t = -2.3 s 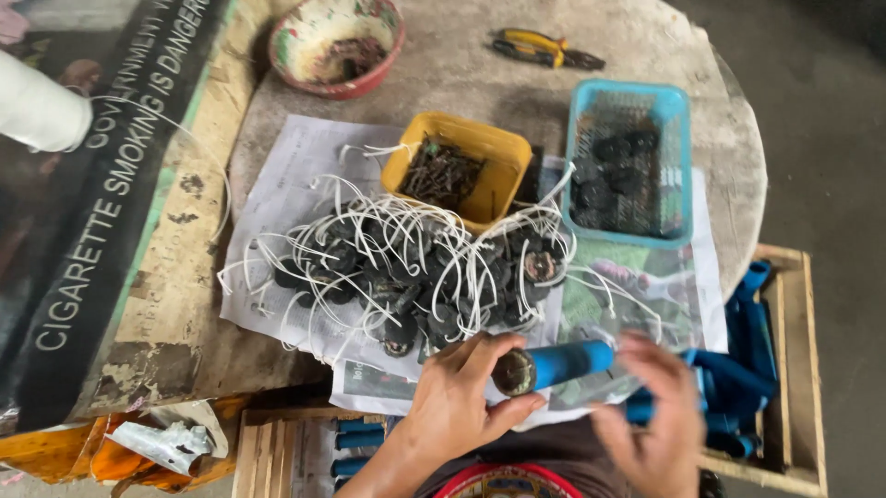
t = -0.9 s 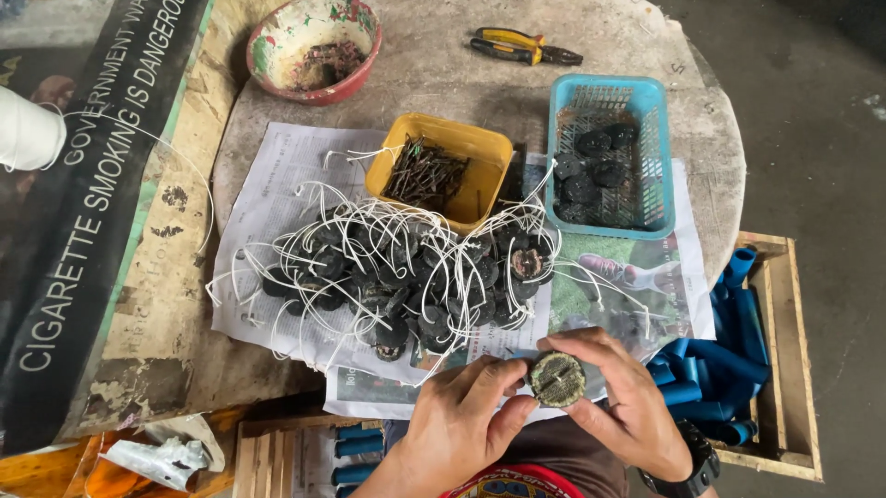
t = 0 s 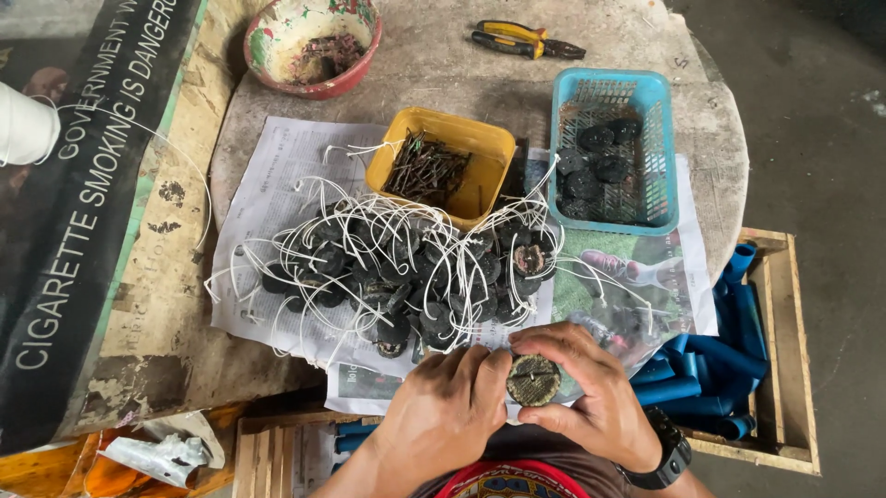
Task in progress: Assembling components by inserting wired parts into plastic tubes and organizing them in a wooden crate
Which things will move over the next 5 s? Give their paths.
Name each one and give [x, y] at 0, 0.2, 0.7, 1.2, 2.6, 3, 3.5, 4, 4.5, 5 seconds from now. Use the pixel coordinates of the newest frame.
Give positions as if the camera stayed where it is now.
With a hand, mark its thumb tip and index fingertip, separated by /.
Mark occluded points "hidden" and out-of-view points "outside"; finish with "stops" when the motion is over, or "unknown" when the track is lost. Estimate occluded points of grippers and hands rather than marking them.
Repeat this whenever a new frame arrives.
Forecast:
blue plastic tube with end caps: [533, 380] [530, 381] [516, 346] [504, 363] [616, 352] [589, 346] outside outside outside outside
left hand: [495, 384]/[502, 361] [489, 380]/[493, 367] [492, 377]/[485, 316] [504, 384]/[490, 330] [581, 389]/[557, 326] [596, 391]/[554, 348] outside outside outside outside
right hand: [524, 417]/[517, 349] [522, 418]/[515, 353] [511, 377]/[521, 319] [503, 392]/[504, 338] [651, 326]/[604, 286] [633, 353]/[586, 300] [537, 387]/[519, 333] [501, 436]/[474, 421] [383, 496]/outside [391, 485]/[394, 487]

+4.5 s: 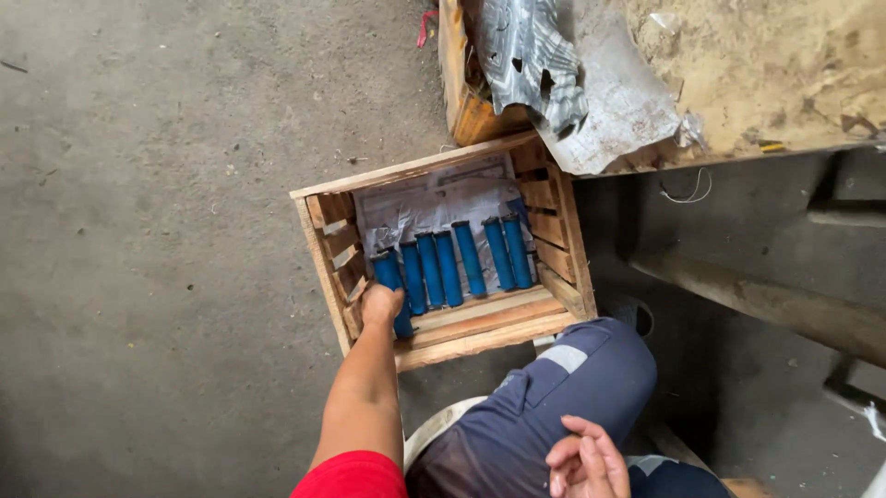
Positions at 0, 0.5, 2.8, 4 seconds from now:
blue plastic tube with end caps: [392, 290] [380, 276] hidden hidden
left hand: [397, 289]/[378, 289] [400, 294]/[379, 298] [678, 449]/[634, 415] outside
right hand: [588, 441]/[566, 420] [592, 439]/[571, 421] outside outside

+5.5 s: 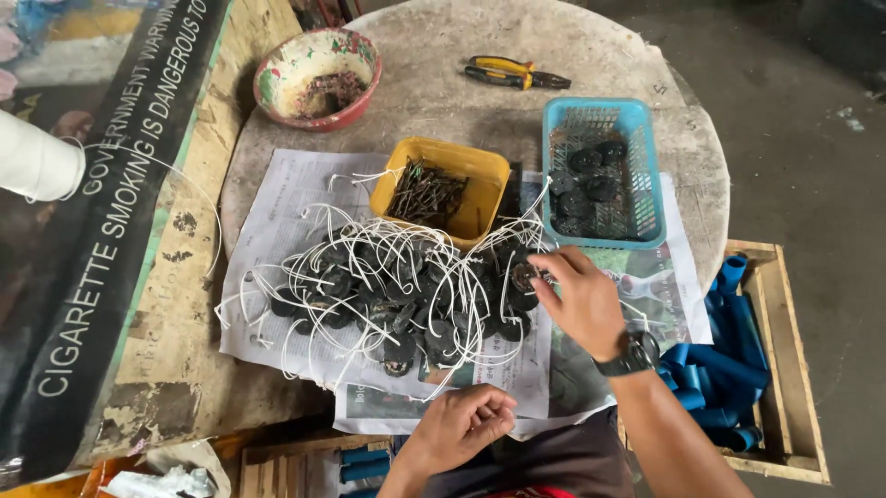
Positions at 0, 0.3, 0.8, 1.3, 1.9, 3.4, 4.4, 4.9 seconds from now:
black disc with white string: [525, 277] [522, 277] [601, 323] [565, 390] [532, 397] [523, 395] [532, 330] [502, 463]
open blue plastic tube: hidden hidden hidden hidden hidden [778, 376] [570, 474] [577, 416]
left hand: [513, 422]/[512, 410] [505, 416]/[507, 402] [521, 420]/[525, 405] [578, 399]/[581, 364] [558, 413]/[548, 368] [523, 405]/[535, 374] [571, 367]/[546, 299] [539, 495]/[508, 428]
right hand: [535, 281]/[534, 262] [518, 296]/[524, 255] [615, 330]/[604, 305] [603, 396]/[588, 384] [743, 345]/[743, 340] [834, 377]/[835, 351] [590, 450]/[536, 401] [595, 389]/[559, 344]

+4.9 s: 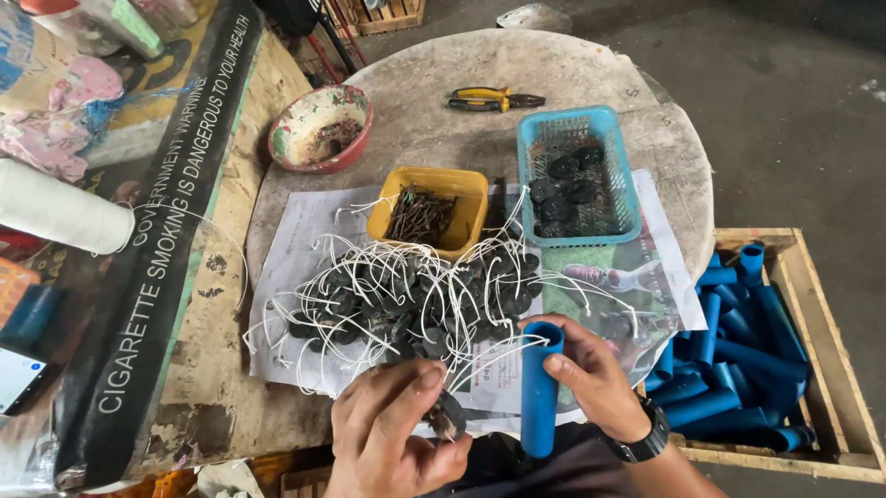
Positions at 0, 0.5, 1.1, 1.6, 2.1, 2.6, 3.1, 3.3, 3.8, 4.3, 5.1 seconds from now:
black disc with white string: [446, 415] [462, 417] [510, 377] [514, 378] [571, 340] [648, 277] hidden hidden hidden hidden hidden
open blue plastic tube: [540, 387] [533, 379] [527, 379] [523, 386] [540, 360] [607, 328] [574, 346] [562, 347] [506, 364] [499, 376] [502, 358]
left hand: [466, 431]/[434, 375] [477, 436]/[479, 380] [528, 391]/[507, 347] [541, 399]/[512, 349] [545, 408]/[528, 327] [557, 428]/[527, 373] [526, 352]/[507, 351] [515, 328]/[500, 327] [496, 346]/[481, 351] [500, 352]/[492, 349] [479, 362]/[484, 357]
right hand: [549, 358]/[525, 325] [527, 410]/[518, 345] [520, 407]/[516, 350] [526, 409]/[519, 349] [557, 362]/[562, 335] [664, 293]/[637, 277] [606, 314]/[576, 309] [595, 339]/[558, 338] [513, 387]/[514, 340] [514, 362]/[507, 360] [512, 358]/[509, 361]

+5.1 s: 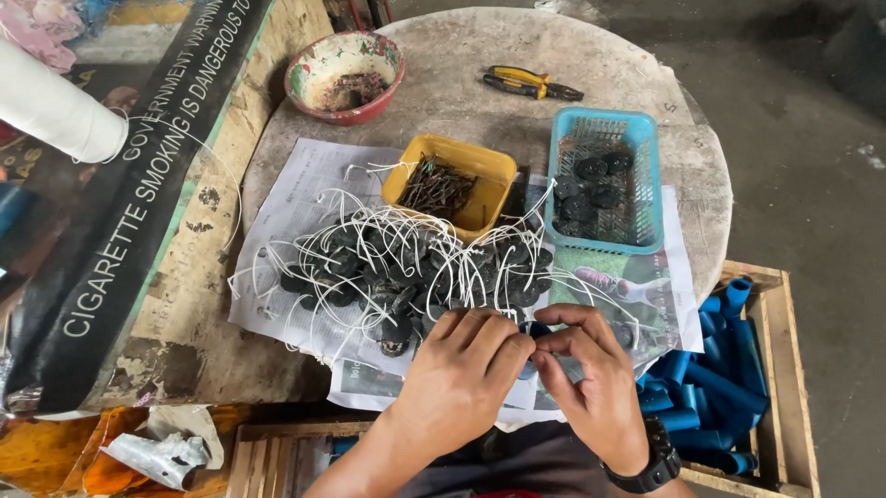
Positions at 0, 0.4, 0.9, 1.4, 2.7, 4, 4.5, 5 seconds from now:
open blue plastic tube: [532, 349] [529, 354] [528, 354] [540, 358] [541, 362] [545, 363] [539, 364] [532, 366]
left hand: [519, 350]/[523, 346] [516, 331]/[516, 339] [510, 334]/[512, 334] [525, 343]/[525, 349] [519, 342]/[526, 351] [533, 346]/[533, 343] [512, 347]/[519, 352] [518, 348]/[523, 342]
right hand: [543, 350]/[537, 353] [528, 368]/[540, 338] [530, 368]/[533, 344] [554, 355]/[549, 349] [553, 360]/[544, 349] [556, 354]/[554, 352] [552, 350]/[551, 342] [545, 347]/[537, 349]

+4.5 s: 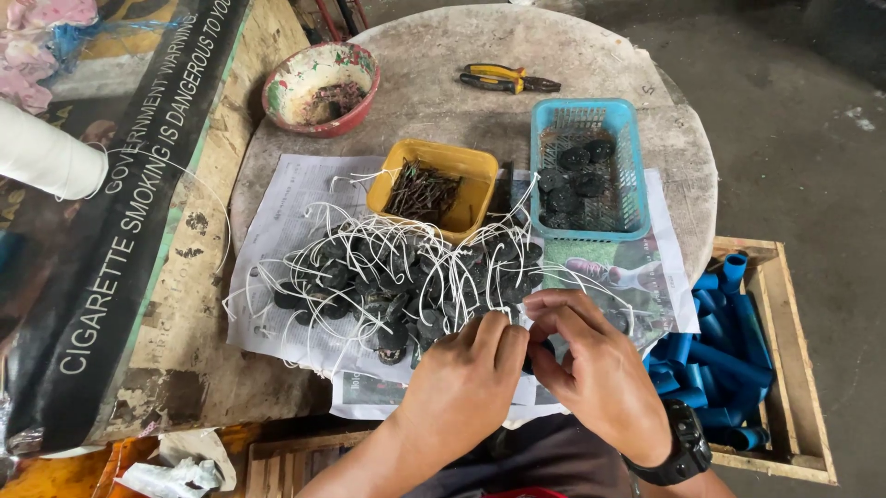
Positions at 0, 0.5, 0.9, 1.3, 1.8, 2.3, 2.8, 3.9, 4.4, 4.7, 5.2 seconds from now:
left hand: [499, 347]/[506, 352] [505, 348]/[509, 342] [507, 338]/[507, 331] [500, 338]/[500, 345] [511, 328]/[513, 331] [507, 326]/[511, 303] [517, 325]/[506, 325] [522, 333]/[513, 335] [529, 349]/[508, 331] [522, 345]/[507, 339] [524, 341]/[511, 336]
right hand: [540, 346]/[537, 338] [532, 344]/[525, 347] [530, 340]/[526, 339] [530, 337]/[507, 315] [537, 335]/[528, 329] [538, 331]/[538, 330] [536, 335]/[518, 327] [536, 345]/[524, 343] [541, 341]/[532, 344] [543, 332]/[533, 334] [535, 342]/[530, 345]

